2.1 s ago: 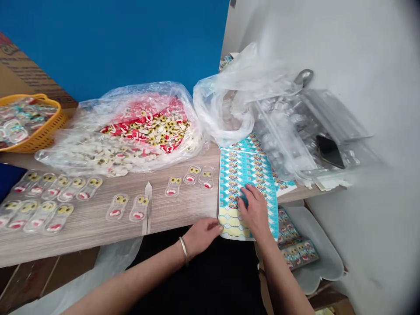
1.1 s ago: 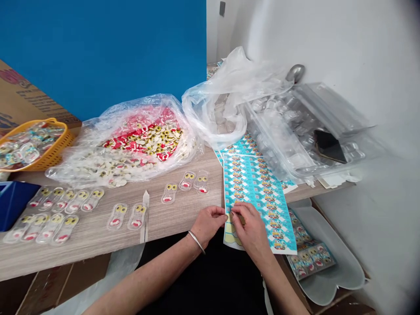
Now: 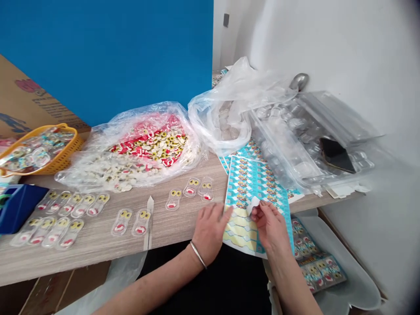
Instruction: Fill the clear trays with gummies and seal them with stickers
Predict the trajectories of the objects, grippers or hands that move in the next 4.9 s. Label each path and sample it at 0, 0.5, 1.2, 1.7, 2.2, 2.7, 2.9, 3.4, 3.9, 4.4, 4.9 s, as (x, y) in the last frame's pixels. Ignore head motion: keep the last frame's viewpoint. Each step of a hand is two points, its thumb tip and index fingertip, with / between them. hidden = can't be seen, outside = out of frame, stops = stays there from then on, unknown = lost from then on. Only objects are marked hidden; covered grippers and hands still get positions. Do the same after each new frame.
clear gummy tray: (206, 189) (206, 189) (204, 186) (205, 192) (205, 204) (203, 201) (203, 201) (203, 201) (204, 204) (173, 244) (156, 241)
blue sticker strip: (253, 205) (228, 204) (171, 202) (176, 201) (184, 203) (203, 214) (203, 214) (205, 201) (206, 204) (173, 244) (162, 237)
left hand: (223, 223)/(230, 211) (219, 212)/(230, 214) (171, 204)/(171, 206) (175, 204)/(176, 205) (183, 205)/(185, 206) (200, 216)/(203, 219) (200, 215)/(205, 207) (199, 201)/(199, 202) (201, 203)/(201, 204) (170, 249)/(173, 251) (161, 237)/(163, 237)
right hand: (260, 202)/(260, 205) (233, 215)/(229, 210) (204, 194)/(203, 175) (208, 203)/(202, 187) (209, 216)/(202, 197) (208, 211)/(206, 202) (212, 210)/(209, 208) (211, 201)/(212, 198) (212, 203)/(210, 198) (185, 236)/(182, 231) (175, 232)/(183, 236)

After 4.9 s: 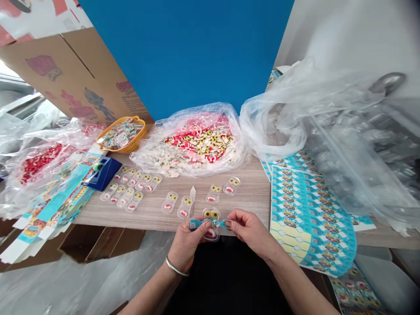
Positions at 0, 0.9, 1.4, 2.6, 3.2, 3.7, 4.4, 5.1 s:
blue sticker sheet: (308, 219) (308, 219) (308, 219) (308, 219) (303, 214) (303, 205) (302, 203) (309, 209)
clear gummy tray: (211, 225) (234, 215) (238, 218) hidden hidden hidden hidden hidden
blue sticker strip: (211, 223) (230, 212) (237, 216) hidden hidden hidden hidden hidden
left hand: (212, 223)/(210, 224) (234, 210)/(228, 210) (235, 213)/(235, 213) (133, 121)/(130, 120) (281, 223)/(279, 209) (287, 226)/(283, 224) (285, 225)/(283, 223) (289, 232)/(299, 234)
right hand: (225, 222)/(229, 229) (241, 210)/(237, 210) (243, 215)/(240, 214) (261, 204)/(259, 204) (298, 221)/(294, 215) (287, 223)/(282, 218) (291, 216)/(287, 218) (302, 212)/(301, 216)

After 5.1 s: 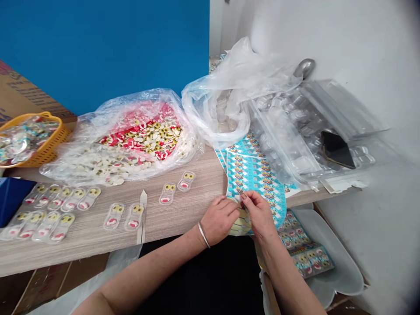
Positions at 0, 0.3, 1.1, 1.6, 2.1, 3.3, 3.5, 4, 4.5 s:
blue sticker sheet: (254, 189) (254, 193) (261, 198) stops
clear gummy tray: (186, 180) (186, 180) (186, 192) (190, 200) (190, 200) (169, 239) (164, 241) (161, 222) (171, 227)
blue sticker strip: (244, 201) (278, 191) (148, 186) (181, 202) (191, 200) (165, 239) (161, 241) (161, 222) (169, 226)
left hand: (235, 216)/(244, 215) (238, 214)/(242, 211) (142, 195)/(145, 197) (175, 203)/(176, 208) (187, 199)/(185, 192) (167, 236)/(174, 238) (165, 238)/(168, 240) (160, 220)/(162, 223) (169, 225)/(174, 225)
right hand: (244, 195)/(245, 199) (275, 194)/(278, 192) (186, 200)/(184, 179) (205, 198)/(203, 184) (199, 201)/(199, 199) (177, 232)/(173, 224) (174, 235)/(174, 221) (187, 208)/(188, 214) (177, 223)/(181, 226)

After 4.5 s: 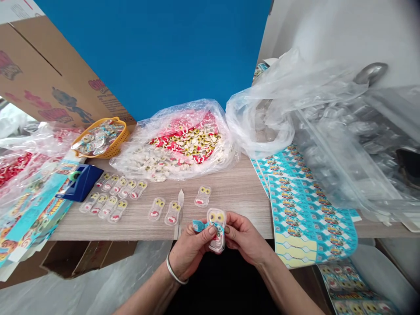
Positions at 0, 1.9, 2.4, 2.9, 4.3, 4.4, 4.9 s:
blue sticker sheet: (308, 220) (308, 220) (308, 220) (301, 219) (289, 216) (290, 217) (292, 213)
clear gummy tray: (216, 230) (215, 220) hidden hidden hidden hidden hidden
blue sticker strip: hidden hidden hidden hidden (278, 212) (275, 213) (246, 207)
left hand: (216, 227)/(218, 229) (217, 215)/(217, 216) (86, 123)/(88, 125) unknown
right hand: (224, 227)/(224, 231) (216, 218)/(219, 224) unknown

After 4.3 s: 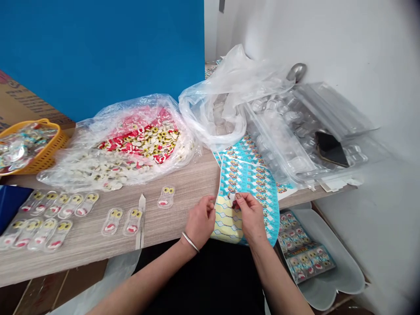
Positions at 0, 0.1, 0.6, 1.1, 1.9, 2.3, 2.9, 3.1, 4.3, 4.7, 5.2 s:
clear gummy tray: (166, 197) (166, 197) (166, 197) (164, 200) (168, 203) (164, 200) (164, 200) (167, 200) (148, 241) (161, 228) (180, 216)
blue sticker strip: (234, 199) (231, 200) (207, 200) (124, 193) (157, 196) (173, 209) (176, 204) (177, 205) (158, 234) (167, 227) (180, 216)
left hand: (217, 210)/(220, 203) (218, 212)/(225, 203) (194, 200)/(205, 202) (115, 200)/(121, 202) (149, 202)/(152, 203) (159, 212)/(162, 218) (163, 199)/(162, 197) (166, 199)/(164, 197) (142, 240)/(148, 239) (156, 232)/(159, 230) (156, 220)/(159, 220)
right hand: (236, 196)/(233, 200) (235, 196)/(233, 199) (203, 212)/(196, 208) (164, 210)/(161, 185) (164, 215)/(162, 191) (173, 203)/(171, 188) (176, 197)/(176, 193) (178, 197)/(176, 192) (154, 233)/(164, 236) (161, 224)/(173, 224) (175, 214)/(178, 218)

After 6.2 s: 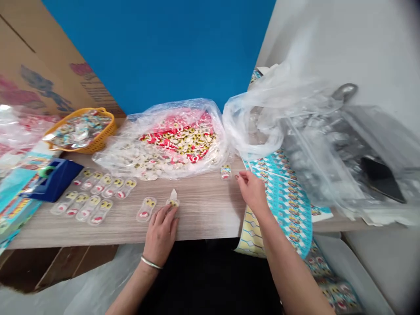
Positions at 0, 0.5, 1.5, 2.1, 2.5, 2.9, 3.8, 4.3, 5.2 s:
blue sticker sheet: (277, 214) (275, 214) (274, 221) (276, 221) stops
clear gummy tray: (172, 206) (211, 198) (211, 198) (211, 198) (211, 198) (211, 198) (208, 204) (177, 244) (213, 237)
blue sticker strip: hidden hidden (266, 204) (300, 209) (234, 198) (215, 206) (206, 202) (172, 242) (207, 232)
left hand: (176, 218)/(179, 208) (247, 213)/(246, 200) (252, 214)/(253, 212) (264, 206)/(264, 213) (237, 201)/(235, 206) (213, 208)/(216, 207) (199, 199)/(198, 194) (177, 241)/(179, 245) (212, 236)/(216, 238)
right hand: (240, 177)/(239, 175) (273, 204)/(270, 200) (269, 203)/(264, 207) (304, 212)/(300, 209) (241, 219)/(236, 211) (220, 204)/(217, 196) (214, 203)/(212, 196) (183, 237)/(179, 230) (211, 234)/(211, 229)

